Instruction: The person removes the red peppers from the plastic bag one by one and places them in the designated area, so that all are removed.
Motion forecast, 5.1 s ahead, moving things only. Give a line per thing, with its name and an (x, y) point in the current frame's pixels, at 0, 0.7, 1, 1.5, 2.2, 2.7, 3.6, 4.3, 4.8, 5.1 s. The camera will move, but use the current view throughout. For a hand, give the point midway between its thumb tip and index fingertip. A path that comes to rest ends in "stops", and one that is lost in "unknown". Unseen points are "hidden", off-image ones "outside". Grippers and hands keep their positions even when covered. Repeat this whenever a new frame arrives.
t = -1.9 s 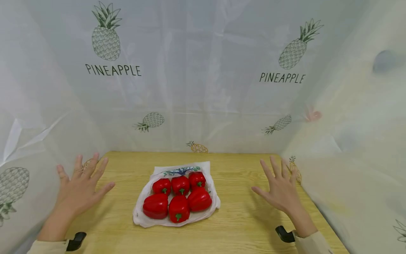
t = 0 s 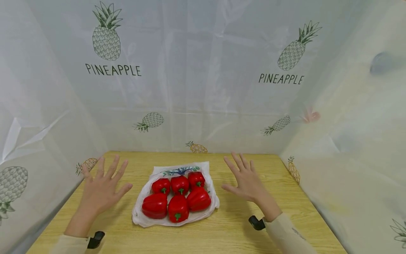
left hand: (127, 175) (134, 177) (136, 179) (137, 182) (141, 187) (144, 191) (145, 196) (144, 200) stops
right hand: (225, 174) (213, 177) (208, 179) (203, 183) (195, 189) (194, 193) (194, 197) (195, 201) stops

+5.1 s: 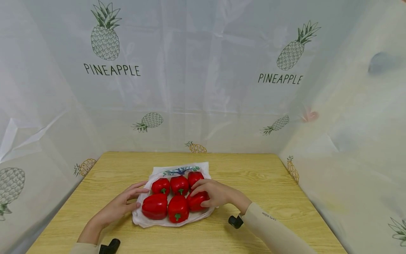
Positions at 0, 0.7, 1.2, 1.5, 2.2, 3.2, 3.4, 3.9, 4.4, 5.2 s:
red bell pepper: (198, 200) (198, 201) (200, 202) (201, 202) (201, 203) (201, 203) (202, 200) (213, 184) (230, 173) (231, 172)
right hand: (196, 204) (198, 203) (198, 205) (199, 204) (200, 204) (201, 204) (202, 201) (215, 185) (233, 173) (233, 171)

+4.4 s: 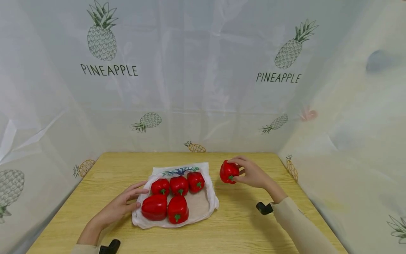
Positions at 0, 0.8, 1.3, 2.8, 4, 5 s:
right hand: (231, 173) (232, 171) (230, 172) (228, 172) (194, 188) (180, 200)

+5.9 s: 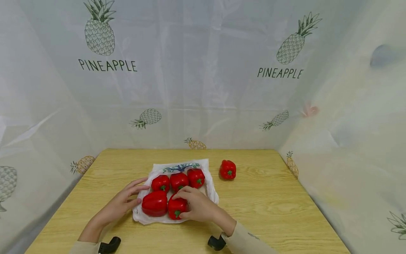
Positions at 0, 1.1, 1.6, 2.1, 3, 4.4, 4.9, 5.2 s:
red bell pepper: (178, 207) (181, 204) (197, 193) (222, 182) (247, 168) (246, 171) stops
right hand: (175, 212) (179, 207) (197, 195) (223, 185) (250, 169) (249, 171) (245, 167) (234, 168)

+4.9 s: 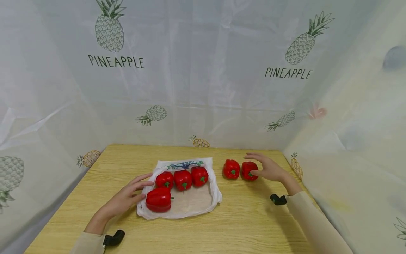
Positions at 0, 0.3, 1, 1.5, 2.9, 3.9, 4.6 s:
red bell pepper: (159, 200) (159, 200) (159, 200) (159, 200) (158, 200) (164, 203) (166, 204)
right hand: (249, 167) (238, 168) (209, 180) (195, 186) (161, 204) (165, 206) (165, 206)

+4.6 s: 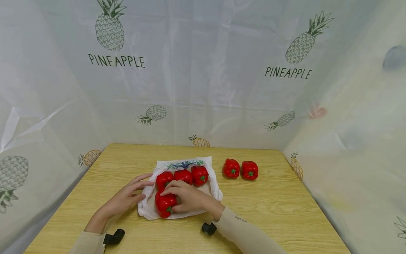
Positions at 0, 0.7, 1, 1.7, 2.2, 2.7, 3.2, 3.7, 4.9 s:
red bell pepper: (166, 203) (167, 202) (172, 199) (220, 174) (251, 166) (266, 161) (269, 164) (271, 169) (272, 172)
right hand: (165, 206) (167, 203) (172, 201) (222, 176) (255, 166) (270, 162) (273, 165) (275, 168) (278, 172)

